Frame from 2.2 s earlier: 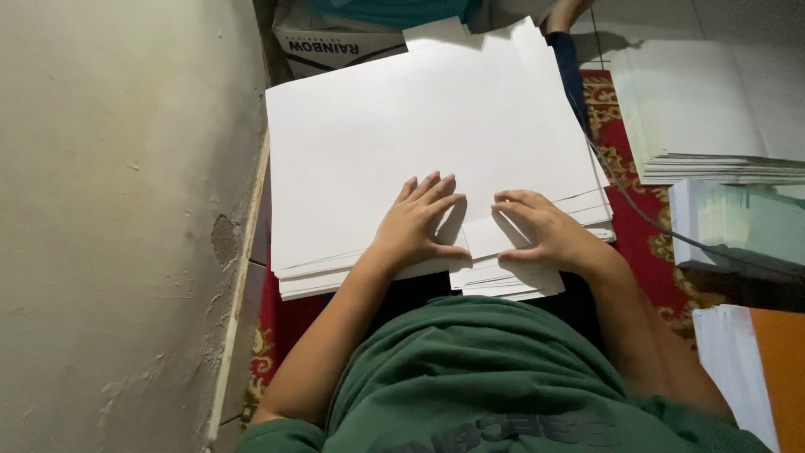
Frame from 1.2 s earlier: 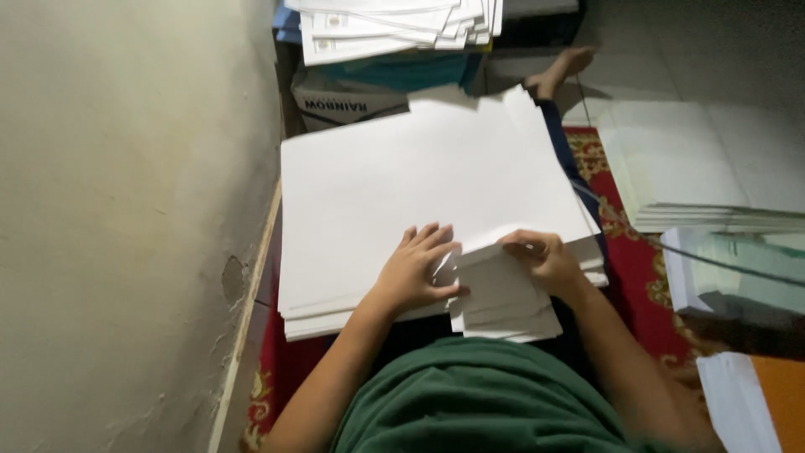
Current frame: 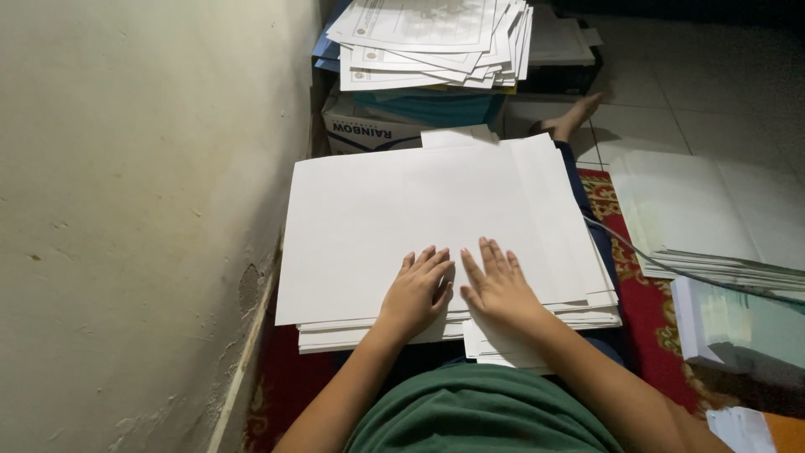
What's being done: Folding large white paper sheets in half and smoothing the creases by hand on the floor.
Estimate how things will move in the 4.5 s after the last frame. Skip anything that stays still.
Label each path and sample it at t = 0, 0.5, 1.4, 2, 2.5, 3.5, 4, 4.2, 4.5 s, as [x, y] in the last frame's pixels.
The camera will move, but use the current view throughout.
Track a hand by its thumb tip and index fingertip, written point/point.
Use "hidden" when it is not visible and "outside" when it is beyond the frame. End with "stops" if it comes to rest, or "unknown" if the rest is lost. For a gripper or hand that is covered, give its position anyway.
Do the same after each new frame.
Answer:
white folder sheet with printed cover: [440, 229] [441, 232] [443, 227] [438, 229] [434, 227] [387, 233] stops
left hand: [452, 286]/[455, 261] [445, 276]/[440, 249] [441, 274]/[437, 245] [469, 314]/[473, 285] [466, 307]/[468, 274] [488, 333]/[493, 293] [485, 328]/[491, 291] stops
right hand: [458, 287]/[461, 254] [450, 285]/[450, 250] [460, 278]/[459, 244] [513, 279]/[537, 248] [547, 266]/[577, 241] [489, 266]/[499, 240] [490, 238]/[499, 214] [487, 255]/[498, 228] [487, 270]/[498, 239]

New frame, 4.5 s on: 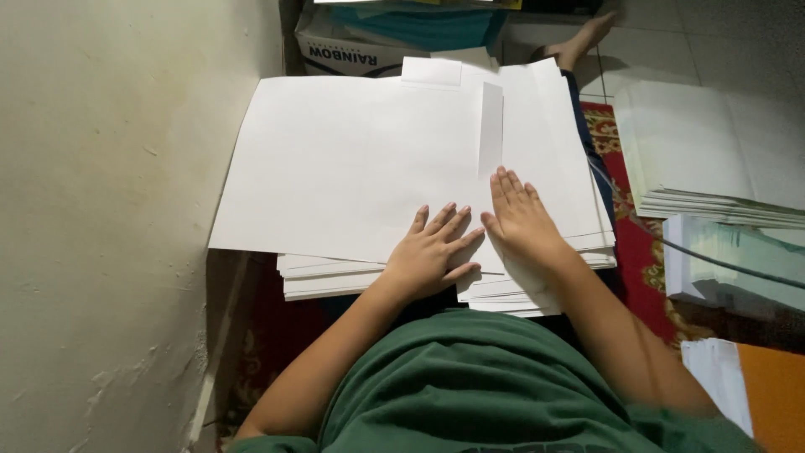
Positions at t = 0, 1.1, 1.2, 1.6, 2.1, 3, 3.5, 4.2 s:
white folder sheet with printed cover: [367, 170] [369, 170] [366, 170] [369, 172] [370, 172] [411, 164] [469, 177] [438, 193]
left hand: [478, 269]/[483, 232] [480, 268]/[482, 222] [481, 266]/[481, 221] [482, 272]/[480, 225] [480, 279]/[482, 228] [456, 245]/[487, 233] [339, 183]/[329, 171] [388, 201]/[362, 175]
right hand: [481, 212]/[493, 179] [478, 131]/[494, 105] [475, 152]/[492, 125] [489, 213]/[501, 192] [498, 163]/[499, 162] [582, 144]/[544, 159] [599, 149]/[624, 126] [536, 192]/[543, 176]

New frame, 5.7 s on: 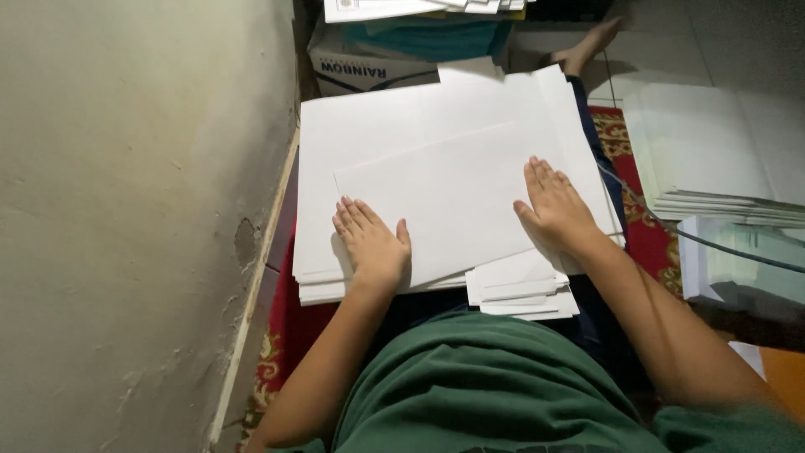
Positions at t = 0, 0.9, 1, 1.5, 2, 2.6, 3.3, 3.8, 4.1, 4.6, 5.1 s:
left hand: [403, 221]/[358, 205] [367, 198]/[341, 176] [360, 214]/[330, 194] [377, 176]/[340, 161] [387, 173]/[367, 149] [458, 246]/[439, 206] [379, 175]/[365, 152] [439, 186]/[429, 158] [385, 192]/[364, 167] [435, 279]/[393, 234] [445, 299]/[423, 232]
right hand: [512, 202]/[527, 169] [498, 167]/[511, 137] [513, 185]/[524, 155] [493, 161]/[520, 132] [496, 158]/[524, 132] [466, 237]/[489, 192] [477, 154]/[499, 126] [440, 185]/[442, 151] [500, 180]/[520, 150] [524, 225]/[555, 205] [544, 195]/[563, 179]

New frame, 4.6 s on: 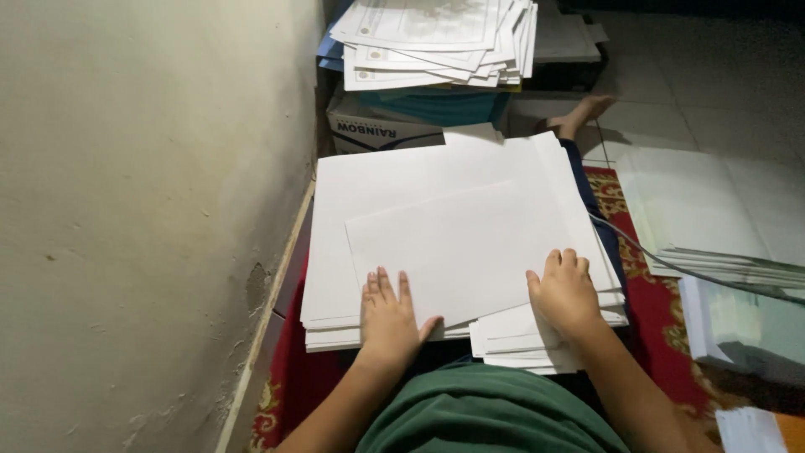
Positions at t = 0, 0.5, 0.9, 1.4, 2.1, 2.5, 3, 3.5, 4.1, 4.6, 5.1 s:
white folder sheet with printed cover: [455, 258] [456, 264] [490, 218] [452, 151] [463, 191] [443, 211] [456, 189] [466, 125] [414, 85] stops
white folder sheet with flaps: [440, 174] [440, 174] [440, 174] [440, 174] [440, 174] [440, 174] [440, 174] [440, 174] [440, 174] [454, 227] [461, 227]
left hand: [441, 323]/[401, 278] [451, 343]/[429, 277] [399, 297]/[429, 263] [397, 208]/[407, 202] [411, 228]/[411, 213] [387, 226]/[390, 235] [425, 241]/[431, 244] [436, 235]/[419, 207] [435, 237]/[443, 225] [457, 269]/[465, 258] [488, 339]/[490, 263]
right hand: [527, 273]/[556, 254] [544, 244]/[562, 230] [602, 192]/[571, 196] [531, 224]/[536, 208] [549, 253]/[548, 231] [565, 231]/[517, 227] [516, 239]/[504, 241] [512, 183]/[513, 187] [461, 201]/[446, 191] [513, 337]/[511, 295] [513, 352]/[509, 298]

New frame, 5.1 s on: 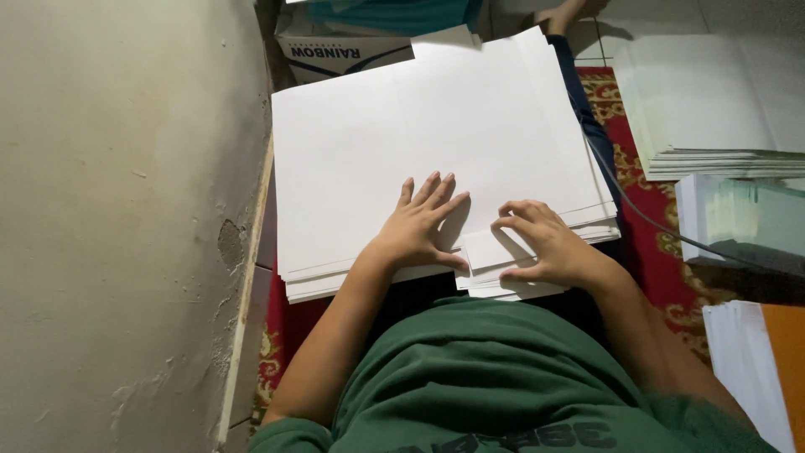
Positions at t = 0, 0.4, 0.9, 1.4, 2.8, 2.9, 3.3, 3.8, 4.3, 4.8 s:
white folder sheet with flaps: [434, 157] [429, 157] [424, 153] [421, 152] [423, 151] [422, 156] [425, 158] [423, 166] [402, 153] [369, 169]
left hand: [470, 275]/[469, 194] [468, 274]/[464, 191] [464, 233]/[467, 200] [456, 216]/[444, 178] [463, 240]/[481, 203] [458, 240]/[478, 203] [466, 251]/[486, 194] [457, 202]/[454, 202] [446, 204]/[456, 181] [443, 235]/[463, 204]
right hand: [498, 283]/[492, 228] [500, 216]/[503, 206] [489, 206]/[493, 170] [482, 198]/[494, 153] [528, 166]/[537, 145] [549, 163]/[563, 142] [559, 162]/[574, 143] [562, 179]/[577, 163] [559, 189]/[579, 158] [508, 216]/[507, 169]

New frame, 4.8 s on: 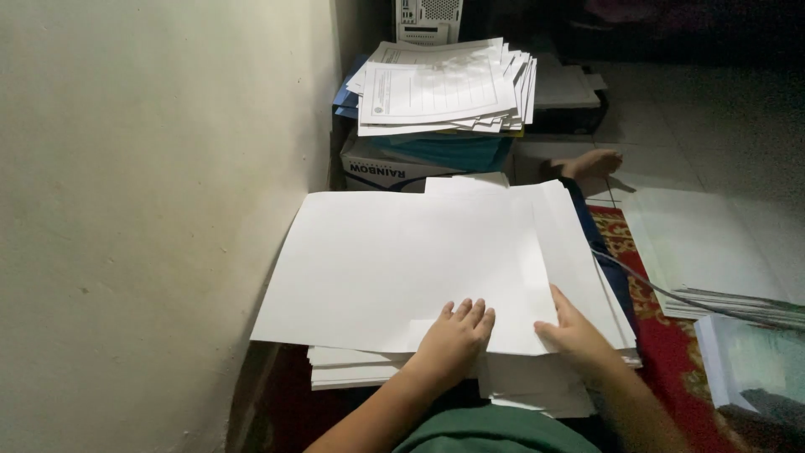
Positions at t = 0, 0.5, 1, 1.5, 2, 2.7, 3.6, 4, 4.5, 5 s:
white folder sheet with flaps: [413, 268] [396, 263] [401, 264] [397, 261] [404, 260] [496, 281] [467, 283] [460, 281] stops
left hand: [469, 337]/[490, 309] [485, 352]/[503, 325] [481, 353]/[501, 323] [478, 348]/[500, 319] [475, 344]/[500, 317] [405, 315]/[400, 319] [411, 268]/[401, 248] [400, 267]/[385, 246] [452, 305]/[433, 275] [443, 262]/[427, 237]
right hand: [533, 326]/[531, 283] [506, 307]/[507, 272] [500, 279]/[508, 252] [494, 281]/[507, 256] [492, 229]/[505, 209] [605, 225]/[596, 219] [426, 292]/[424, 272] [477, 236]/[497, 213] [494, 291]/[509, 259] [444, 260]/[457, 231]

